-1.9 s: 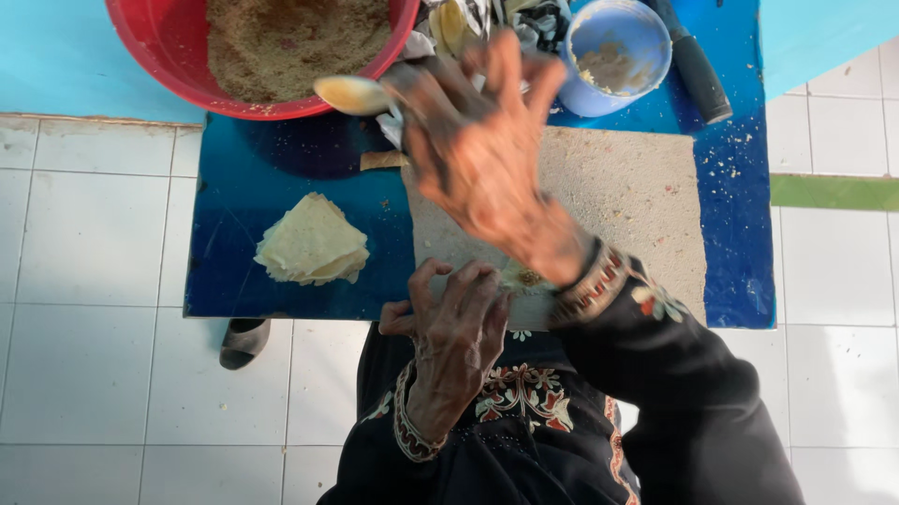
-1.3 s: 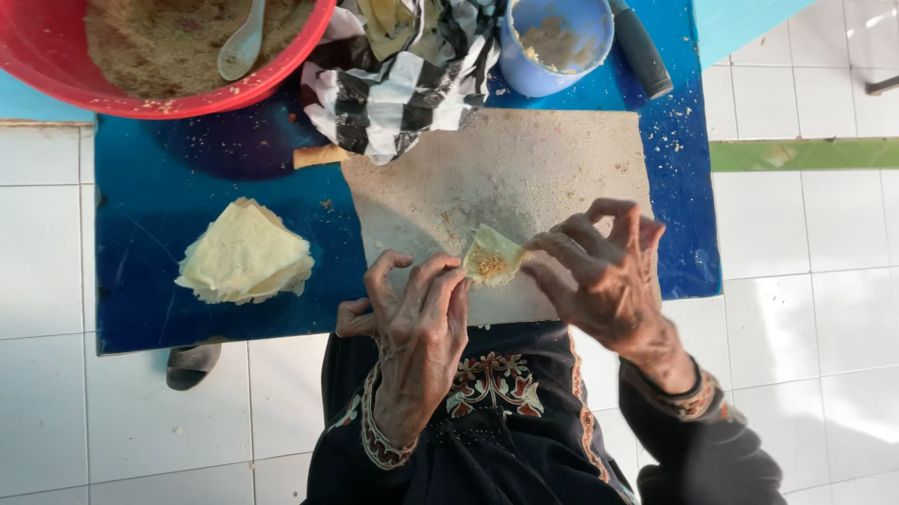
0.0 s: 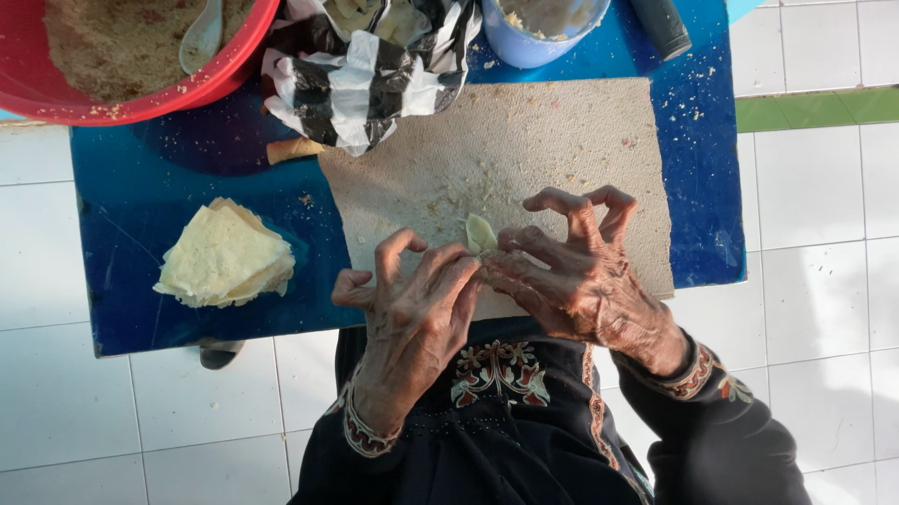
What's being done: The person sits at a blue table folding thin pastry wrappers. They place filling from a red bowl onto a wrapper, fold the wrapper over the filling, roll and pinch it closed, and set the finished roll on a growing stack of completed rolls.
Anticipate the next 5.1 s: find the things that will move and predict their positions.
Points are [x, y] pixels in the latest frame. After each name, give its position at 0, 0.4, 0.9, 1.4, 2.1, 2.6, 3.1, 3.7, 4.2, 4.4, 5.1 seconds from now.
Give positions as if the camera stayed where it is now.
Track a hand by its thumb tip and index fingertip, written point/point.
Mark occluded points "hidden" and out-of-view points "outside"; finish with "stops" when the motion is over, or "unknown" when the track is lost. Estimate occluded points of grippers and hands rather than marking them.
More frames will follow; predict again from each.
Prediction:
small filled pastry roll: [480, 243] [478, 238] [475, 243] [477, 234] [480, 241] [474, 226] [472, 221] [456, 200] [473, 179] [461, 190] [440, 261]
left hand: [469, 284]/[471, 263] [475, 271]/[471, 254] [469, 266]/[471, 253] [466, 265]/[466, 254] [472, 258]/[468, 247] [459, 247]/[463, 234] [456, 248]/[455, 226] [436, 249]/[439, 199] [443, 230]/[439, 184] [446, 229]/[433, 187] [432, 277]/[412, 252]
right hand: [499, 294]/[492, 267] [504, 275]/[492, 251] [486, 256]/[487, 237] [493, 263]/[486, 242] [491, 250]/[479, 224] [490, 249]/[486, 223] [509, 255]/[485, 224] [461, 235]/[453, 172] [478, 205]/[480, 157] [476, 207]/[480, 174] [447, 287]/[447, 256]

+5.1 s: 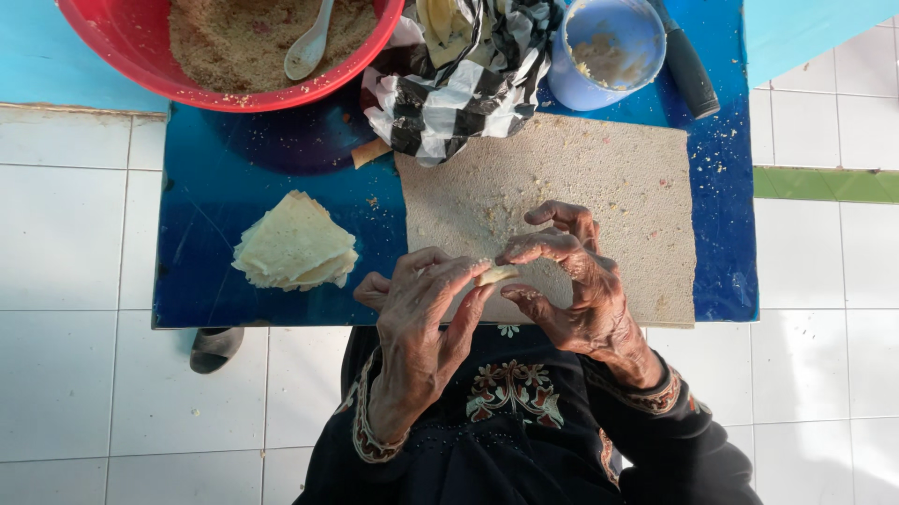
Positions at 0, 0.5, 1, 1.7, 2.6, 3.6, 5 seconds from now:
small filled pastry roll: [494, 275] [433, 244] [415, 288] hidden hidden [374, 165] [374, 165]
thin pale pastry wrapper: hidden hidden hidden hidden [302, 204] [519, 223] [571, 267]
thin pale pastry wrapper: hidden hidden hidden hidden hidden [415, 271] [460, 211]
left hand: [487, 288]/[477, 262] [429, 289]/[392, 254] [412, 299]/[390, 270] [294, 262]/[200, 237] [315, 253]/[280, 229] [398, 278]/[400, 246] [565, 295]/[555, 261]
right hand: [499, 299]/[507, 269] [445, 260]/[442, 232] [409, 312]/[406, 264] [332, 247]/[317, 220] [332, 204]/[324, 185] [545, 219]/[519, 201] [590, 276]/[593, 252]

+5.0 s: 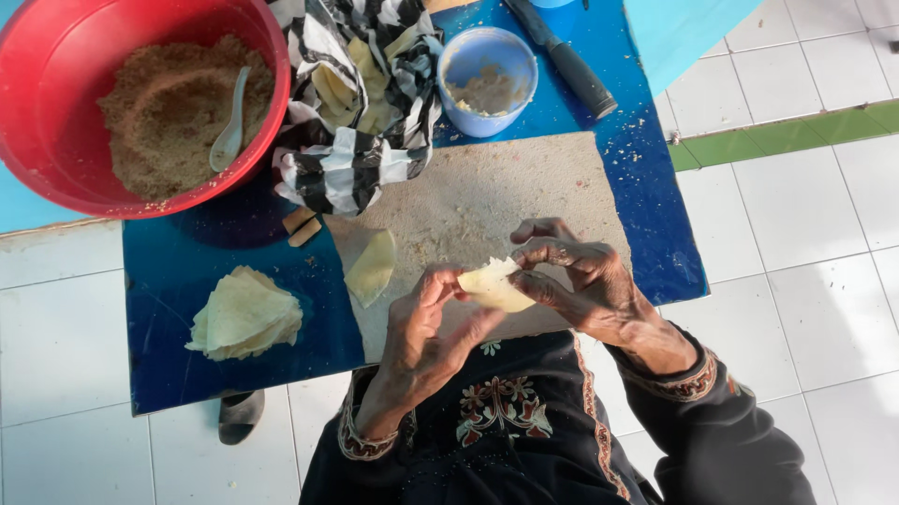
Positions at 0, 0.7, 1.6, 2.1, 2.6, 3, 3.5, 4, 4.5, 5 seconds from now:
thin pale pastry wrapper: [496, 285] [502, 320] [465, 237] [471, 268] [478, 278] [473, 274] hidden hidden hidden [476, 283]
periwinkle plastic cup of paste: [486, 81] [486, 81] [486, 81] [486, 81] [486, 81] [491, 75] [472, 263] [482, 272] [483, 248] [486, 76]
left hand: [493, 313]/[479, 283] [491, 307]/[503, 278] [475, 259]/[465, 222] [448, 280]/[464, 254] [462, 297]/[467, 269] [480, 286]/[466, 245] [428, 268]/[442, 201] [471, 285]/[455, 214] [420, 239]/[435, 198] [470, 315]/[456, 281]
right hand: [517, 289]/[514, 266] [518, 330]/[513, 314] [488, 245]/[486, 228] [497, 268]/[486, 254] [521, 214]/[512, 181] [506, 138]/[505, 107] [518, 295]/[497, 276] [530, 310]/[512, 290] [527, 297]/[529, 274] [497, 140]/[507, 87]

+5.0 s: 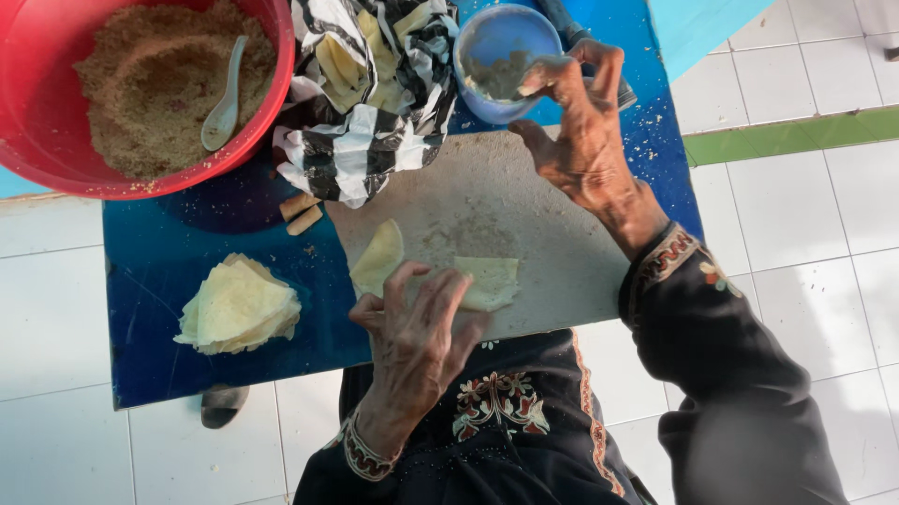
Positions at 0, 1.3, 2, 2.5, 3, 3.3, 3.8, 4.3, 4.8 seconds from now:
thin pale pastry wrapper: [378, 257] [378, 257] [378, 257] [383, 249] [376, 254] [377, 269] [454, 280] [555, 288] [567, 297]
left hand: [477, 314]/[465, 279] [457, 317]/[457, 299] [460, 315]/[454, 306] [395, 290]/[375, 268] [387, 274]/[372, 258] [386, 285]/[370, 261] [439, 264]/[435, 247] [526, 284]/[511, 277] [550, 300]/[555, 279]
right hand: [512, 132]/[530, 76] [516, 287]/[481, 269] [525, 259]/[503, 250] [451, 267]/[426, 240] [407, 264]/[362, 222] [404, 257]/[358, 226] [486, 266]/[472, 199] [584, 286]/[580, 245] [578, 312]/[580, 237]

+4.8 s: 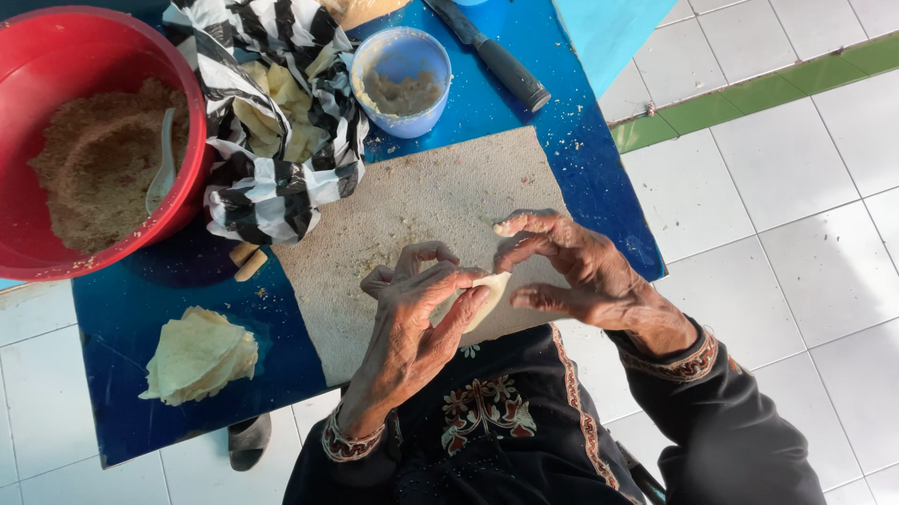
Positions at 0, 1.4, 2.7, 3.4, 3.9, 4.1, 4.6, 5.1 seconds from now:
thin pale pastry wrapper: [486, 296] [529, 308] [508, 275] [499, 280] [507, 284] [502, 279] [467, 293] [467, 293]
left hand: [486, 300]/[485, 279] [510, 341]/[502, 315] [508, 316]/[507, 293] [509, 317]/[506, 297] [512, 315]/[506, 297] [512, 316]/[505, 297] [532, 312]/[522, 284] [322, 273]/[300, 257]
right hand: [518, 307]/[503, 234] [545, 309]/[551, 263] [544, 285]/[523, 268] [534, 267]/[523, 259] [556, 280]/[525, 263] [543, 289]/[521, 272] [577, 283]/[568, 285] [281, 171]/[238, 157]

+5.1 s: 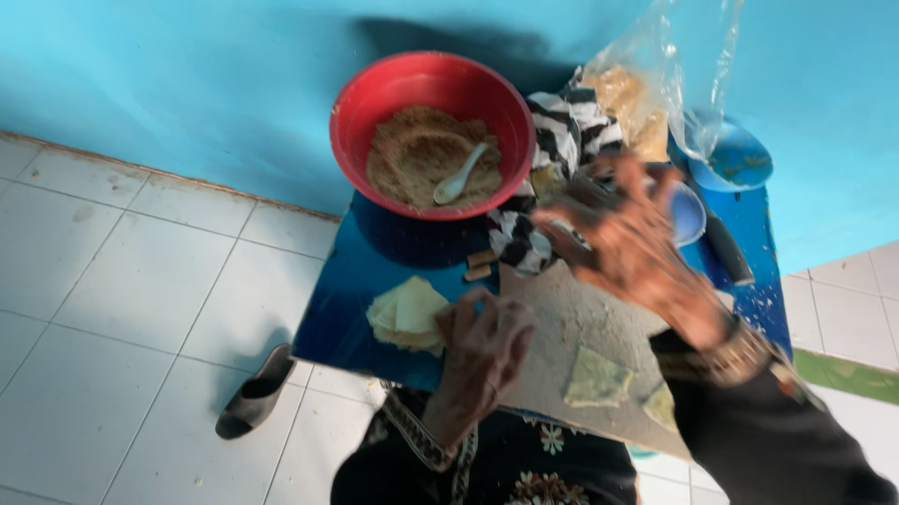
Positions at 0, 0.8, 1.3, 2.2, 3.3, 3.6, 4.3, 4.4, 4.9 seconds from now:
white plastic soup spoon: [458, 178] [438, 143] [429, 155] [682, 395] [703, 440] [695, 442] [718, 446] [731, 445] [625, 207]
thin pale pastry wrapper: [662, 407] [662, 407] [662, 407] [662, 407] [690, 438] [686, 438] [685, 438] [683, 439] [679, 421]
left hand: [528, 331]/[526, 311] [533, 339]/[531, 313] [531, 336]/[525, 315] [534, 384]/[537, 357] [644, 476]/[639, 432] [644, 467]/[636, 438] [648, 465]/[635, 432] [645, 466]/[633, 436] [647, 452]/[641, 424]
right hand: [565, 246]/[547, 223] [455, 145]/[449, 121] [459, 159]/[452, 138] [708, 397]/[702, 385] [736, 467]/[731, 441] [744, 485]/[725, 450] [762, 483]/[756, 459] [771, 470]/[763, 451] [660, 219]/[654, 203]

